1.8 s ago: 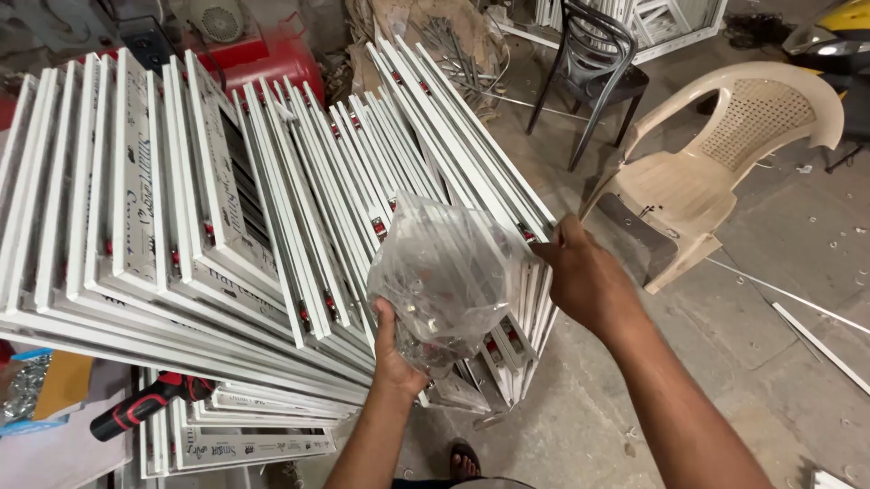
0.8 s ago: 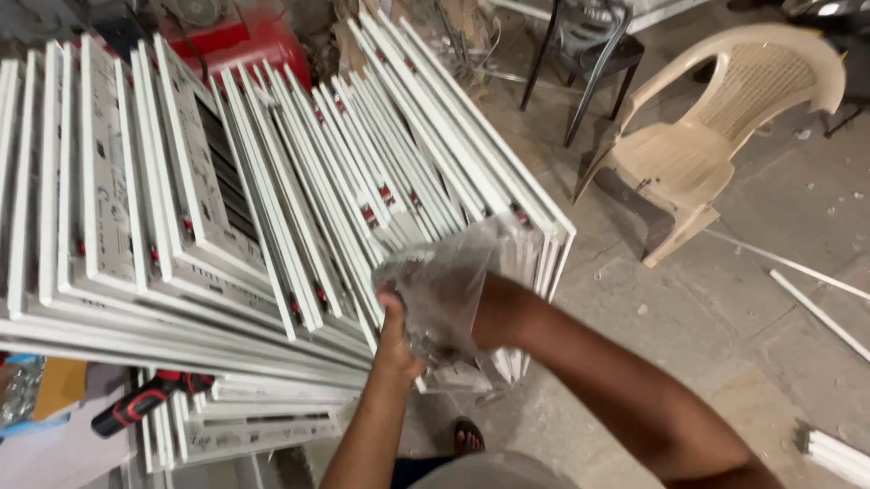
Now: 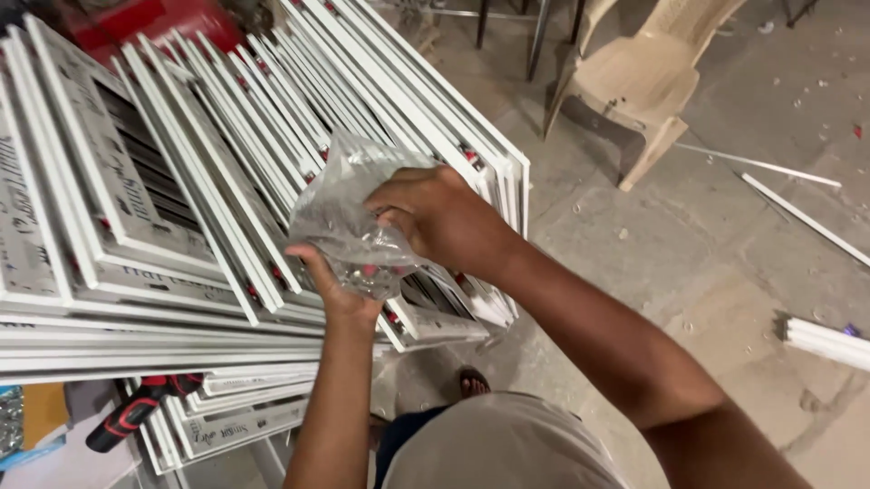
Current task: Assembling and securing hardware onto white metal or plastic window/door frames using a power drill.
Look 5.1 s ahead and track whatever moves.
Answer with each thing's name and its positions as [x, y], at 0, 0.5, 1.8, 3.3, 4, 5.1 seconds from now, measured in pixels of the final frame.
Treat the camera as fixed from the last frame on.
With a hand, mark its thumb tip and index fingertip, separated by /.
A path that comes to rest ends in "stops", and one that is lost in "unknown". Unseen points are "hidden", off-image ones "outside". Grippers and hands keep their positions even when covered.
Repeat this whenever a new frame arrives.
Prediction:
clear plastic bag of rollers: [353, 217] [342, 195] [354, 192] [353, 224] [375, 198] [366, 205]
left hand: [293, 258]/[354, 216] [278, 237]/[328, 205] [286, 226]/[341, 211] [294, 231]/[344, 209] [299, 218]/[333, 197] [293, 230]/[341, 202]
right hand: [384, 224]/[370, 207] [571, 118]/[568, 97] [528, 153]/[499, 133] [360, 242]/[354, 246] [543, 146]/[539, 131] [550, 197]/[543, 181]

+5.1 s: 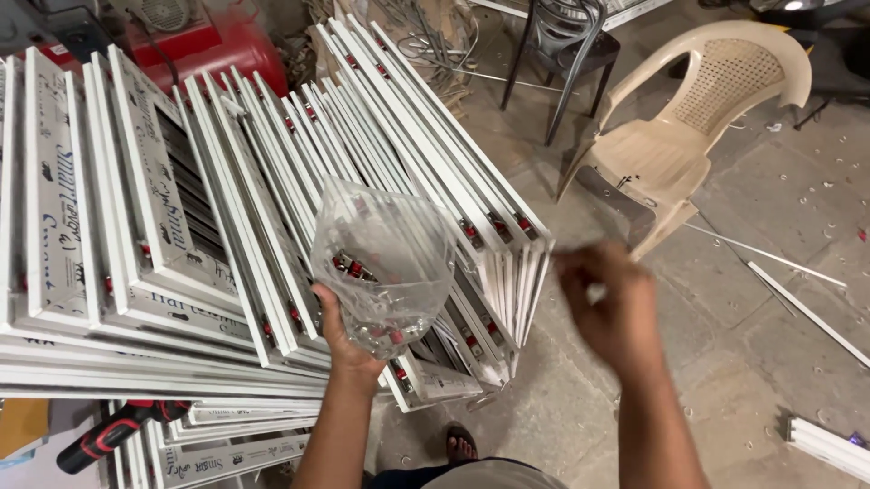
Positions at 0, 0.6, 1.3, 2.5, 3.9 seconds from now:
clear plastic bag of rollers: [382, 268] [384, 268] [385, 258] [401, 267] [394, 275]
left hand: [314, 290]/[359, 262] [337, 280]/[376, 255] [338, 274]/[368, 266] [347, 280]/[370, 274] unknown
right hand: [556, 273]/[550, 259] [433, 450]/[425, 433] [561, 216]/[572, 198] [538, 213]/[535, 210] [390, 288]/[367, 275]

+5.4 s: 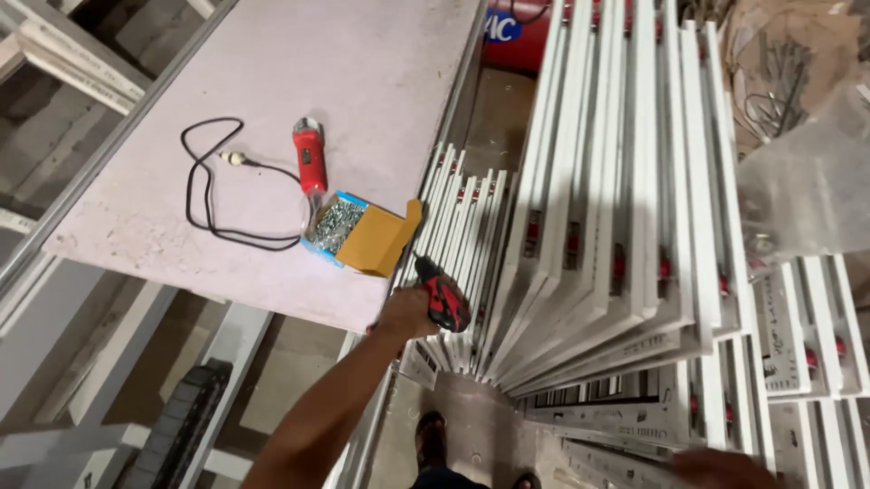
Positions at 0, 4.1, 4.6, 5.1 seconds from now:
red and black cordless drill: [443, 296] hidden outside outside
left hand: [431, 327]/[422, 305] outside outside outside

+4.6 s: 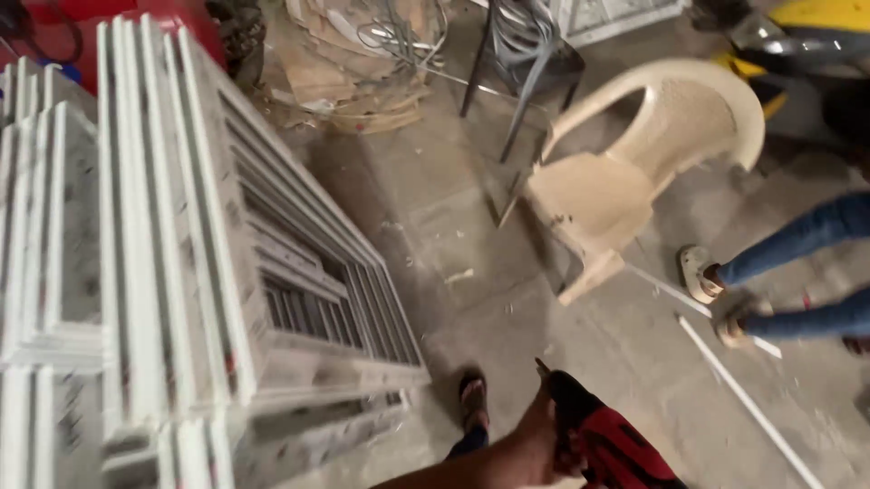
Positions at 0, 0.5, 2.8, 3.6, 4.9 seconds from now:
red and black cordless drill: [605, 437] [649, 149] hidden [142, 42] [118, 4]
metal roller with red wheel: hidden hidden hidden [6, 149] [78, 244]
left hand: [543, 359]/[568, 415] [601, 108]/[616, 131] outside/[214, 14] [150, 31]/[149, 70] outside/[125, 10]

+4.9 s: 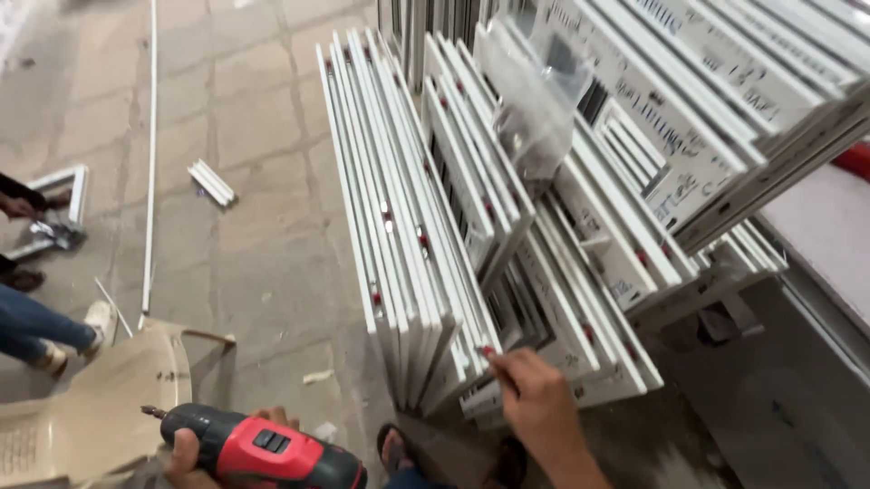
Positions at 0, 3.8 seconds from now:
red and black cordless drill: [265, 451] [673, 425]
metal roller with red wheel: [487, 352] [509, 316]
left hand: [170, 435]/[263, 443] [451, 172]/[462, 175]
right hand: [497, 369]/[497, 358] [655, 467]/[656, 429]

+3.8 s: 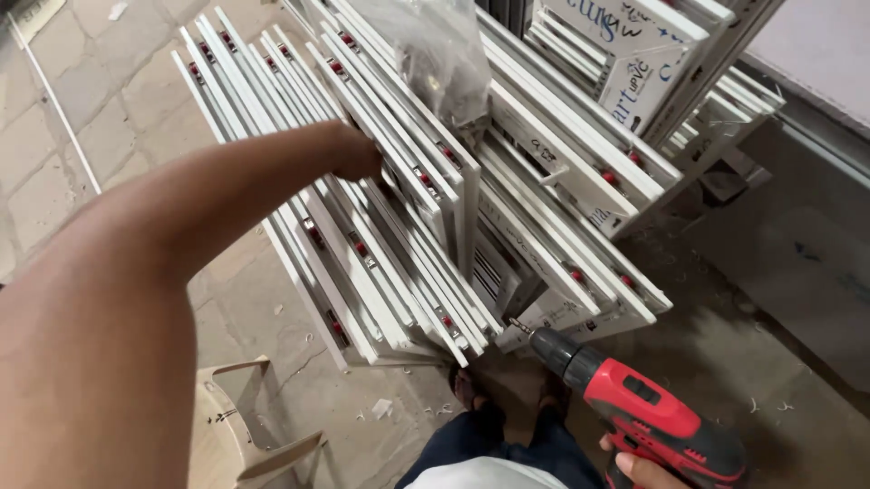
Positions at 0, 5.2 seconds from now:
left hand: [357, 176]/[373, 175] [461, 408]/[482, 414]

